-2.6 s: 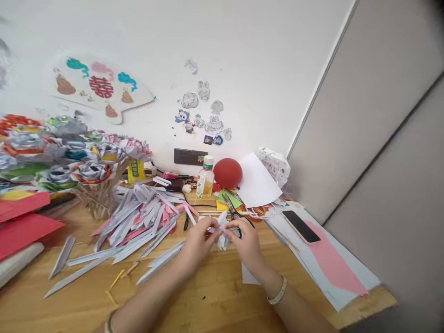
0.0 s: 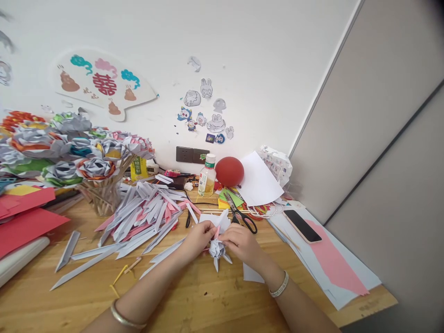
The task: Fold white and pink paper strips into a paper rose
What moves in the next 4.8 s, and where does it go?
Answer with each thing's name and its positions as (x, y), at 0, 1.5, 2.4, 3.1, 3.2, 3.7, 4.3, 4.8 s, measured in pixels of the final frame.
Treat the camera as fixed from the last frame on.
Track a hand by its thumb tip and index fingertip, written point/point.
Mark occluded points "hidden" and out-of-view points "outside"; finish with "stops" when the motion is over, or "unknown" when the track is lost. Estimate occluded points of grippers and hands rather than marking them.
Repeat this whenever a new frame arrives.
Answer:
white and pink paper rose: (216, 248) (219, 227) (224, 238) (226, 225) (226, 225) (227, 227) (228, 227) (228, 243)
left hand: (222, 227)/(214, 236) (212, 212)/(210, 222) (224, 231)/(225, 228) (221, 233)/(227, 232) (221, 236)/(228, 233) (219, 237)/(224, 238) (221, 240)/(231, 234) (229, 235)/(226, 239)
right hand: (222, 240)/(216, 243) (237, 220)/(231, 214) (228, 228)/(228, 226) (229, 232)/(227, 233) (230, 232)/(228, 234) (232, 234)/(229, 238) (231, 235)/(228, 238) (226, 229)/(229, 233)

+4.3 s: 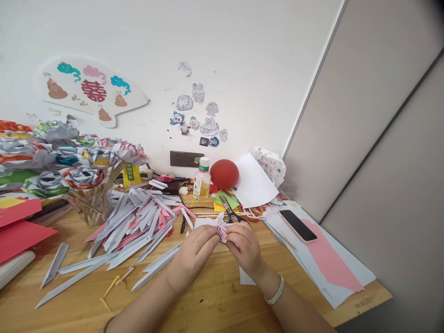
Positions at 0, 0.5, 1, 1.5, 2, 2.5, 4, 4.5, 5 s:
white and pink paper rose: (222, 231) (223, 247) (222, 260) (221, 259) (220, 256) (217, 257) (212, 253) (210, 254) (212, 239)
left hand: (215, 245)/(225, 238) (224, 239)/(221, 243) (222, 246)/(215, 248) (218, 249)/(214, 249) (214, 249)/(216, 250) (218, 237)/(216, 243) (216, 232)/(208, 240) (216, 231)/(206, 240) (212, 221)/(208, 232)
right hand: (226, 239)/(223, 242) (221, 233)/(224, 237) (219, 247)/(223, 241) (220, 246)/(222, 241) (221, 245)/(221, 241) (218, 244)/(217, 244) (213, 254)/(209, 247) (209, 265)/(205, 250) (228, 238)/(220, 232)

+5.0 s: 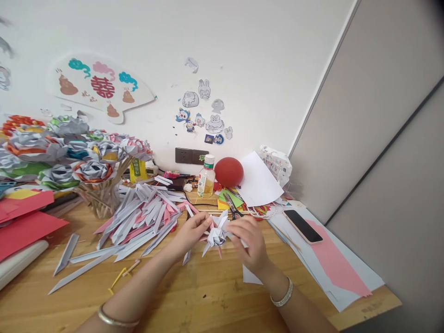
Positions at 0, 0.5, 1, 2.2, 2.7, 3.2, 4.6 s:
white and pink paper rose: (216, 236) (224, 240) (226, 233) (226, 233) (225, 243) (221, 259) (219, 255)
left hand: (217, 218)/(213, 229) (225, 230)/(223, 224) (223, 232)/(226, 230) (219, 236)/(226, 235) (223, 238)/(226, 240) (225, 247)/(219, 245) (225, 237)/(218, 242)
right hand: (233, 235)/(224, 229) (228, 230)/(225, 226) (230, 230)/(226, 223) (231, 232)/(230, 232) (228, 235)/(231, 237) (222, 245)/(225, 243) (221, 242)/(220, 241)

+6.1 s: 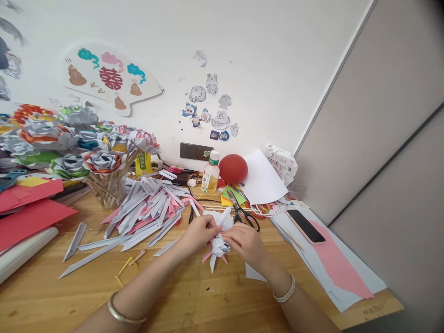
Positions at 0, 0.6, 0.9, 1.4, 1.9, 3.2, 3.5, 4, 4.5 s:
white and pink paper rose: (219, 246) (217, 235) (225, 226) (226, 232) (229, 229) (224, 249) (224, 249) (223, 244) (219, 246)
left hand: (223, 227)/(215, 232) (221, 217)/(212, 224) (222, 214)/(216, 220) (226, 223)/(225, 223) (227, 228)/(231, 226) (228, 236)/(220, 240) (223, 238)/(220, 239) (224, 222)/(222, 231) (222, 227)/(217, 234)
right hand: (226, 238)/(221, 242) (221, 242)/(214, 230) (238, 221)/(234, 214) (229, 226)/(228, 222) (231, 225)/(232, 227) (224, 237)/(230, 237) (224, 239)/(227, 236) (225, 234)/(228, 234) (224, 236)/(220, 239)

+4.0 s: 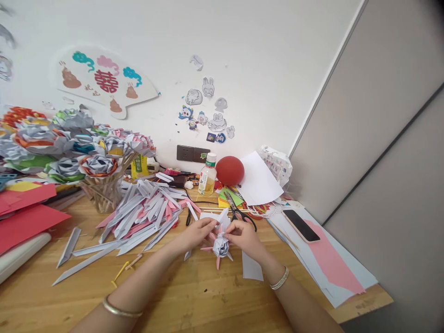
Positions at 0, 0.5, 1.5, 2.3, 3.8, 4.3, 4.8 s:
white and pink paper rose: (221, 245) (217, 248) (217, 242) (212, 223) (224, 238) stops
left hand: (221, 223)/(219, 232) (219, 229)/(214, 236) (215, 221)/(214, 228) (203, 208)/(204, 213) (226, 227)/(228, 225) stops
right hand: (222, 236)/(225, 236) (221, 237)/(218, 241) (223, 237)/(214, 234) (228, 225)/(226, 222) (227, 228)/(227, 225) stops

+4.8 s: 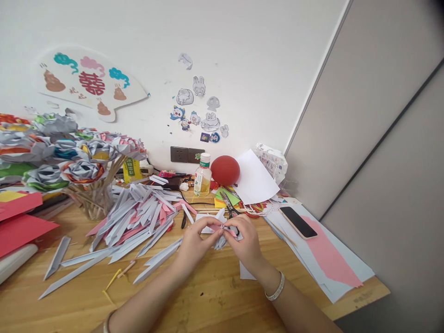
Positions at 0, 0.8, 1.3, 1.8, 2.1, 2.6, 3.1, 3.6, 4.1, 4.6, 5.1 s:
white and pink paper rose: (221, 238) (220, 242) (215, 263) (216, 256) (218, 261) (221, 259) (220, 253) (217, 252) (215, 254) stops
left hand: (222, 229)/(222, 226) (224, 232)/(220, 231) (222, 235)/(215, 245) (220, 233)/(214, 241) (222, 244)/(217, 249) (215, 249)/(211, 247) (216, 238)/(214, 245) (217, 240)/(218, 237) (220, 232)/(212, 238) (214, 233)/(211, 238) (214, 231)/(211, 236)
right hand: (226, 229)/(223, 229) (223, 232)/(224, 231) (214, 248)/(221, 243) (216, 241)/(222, 237) (216, 248)/(221, 242) (218, 243)/(222, 241) (220, 239)/(224, 241) (220, 237)/(223, 242) (216, 241)/(215, 243) (217, 240)/(212, 242) (217, 245)/(209, 243)

